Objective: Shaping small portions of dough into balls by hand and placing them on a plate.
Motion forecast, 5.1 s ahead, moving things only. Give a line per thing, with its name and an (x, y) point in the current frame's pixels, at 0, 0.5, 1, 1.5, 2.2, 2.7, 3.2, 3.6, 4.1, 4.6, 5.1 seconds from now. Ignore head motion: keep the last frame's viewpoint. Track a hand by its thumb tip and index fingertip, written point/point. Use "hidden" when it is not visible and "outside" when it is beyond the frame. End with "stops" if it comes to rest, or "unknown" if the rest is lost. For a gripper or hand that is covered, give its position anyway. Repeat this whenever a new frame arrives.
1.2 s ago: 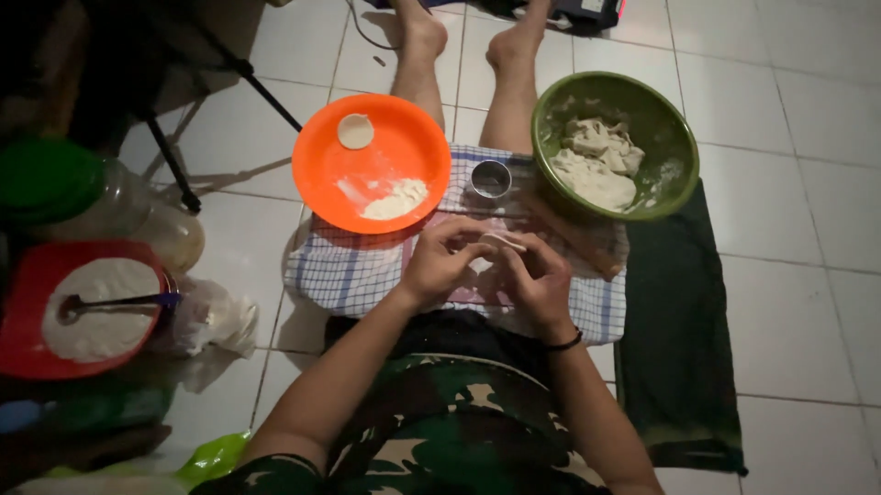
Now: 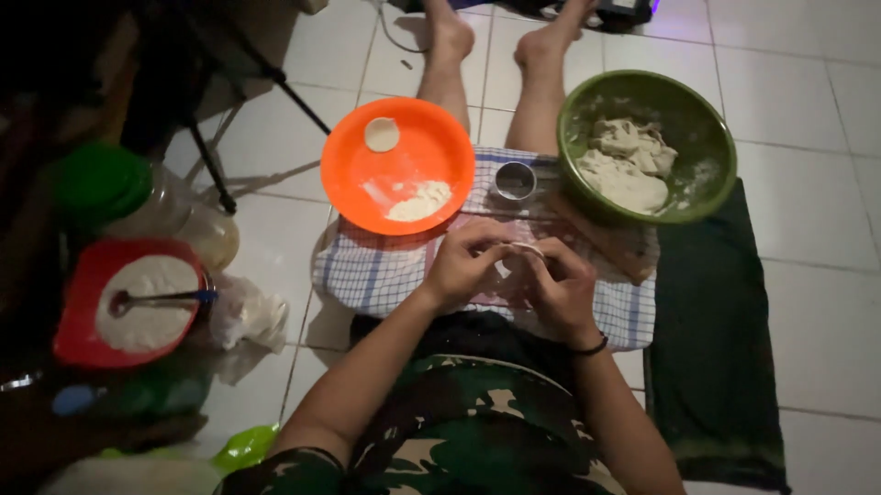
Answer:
small flat dough disc: (524, 249) (531, 256) (549, 253) (541, 258) (546, 256) (545, 251) (545, 252) (548, 255) (541, 248) (538, 252) (545, 245)
left hand: (515, 249)/(517, 236) (526, 255)/(526, 246) (404, 93)/(368, 49) outside outside (543, 257)/(536, 214) (535, 260)/(535, 254) (543, 258)/(545, 252) (552, 268)/(552, 237) (533, 254)/(530, 255) (544, 260)/(540, 243)
right hand: (522, 253)/(523, 255) (521, 263)/(529, 244) (549, 260)/(546, 254) (542, 266)/(541, 258) (547, 265)/(545, 254) (544, 253)/(546, 250) stops

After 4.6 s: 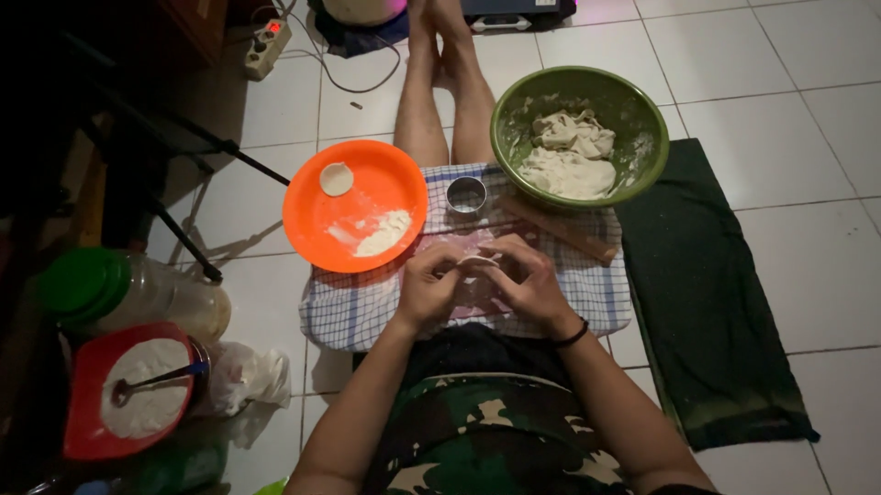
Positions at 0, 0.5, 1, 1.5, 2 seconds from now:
left hand: (474, 265)/(471, 266) (484, 268)/(476, 252) (471, 256)/(467, 249) (479, 262)/(468, 245) (480, 271)/(475, 254)

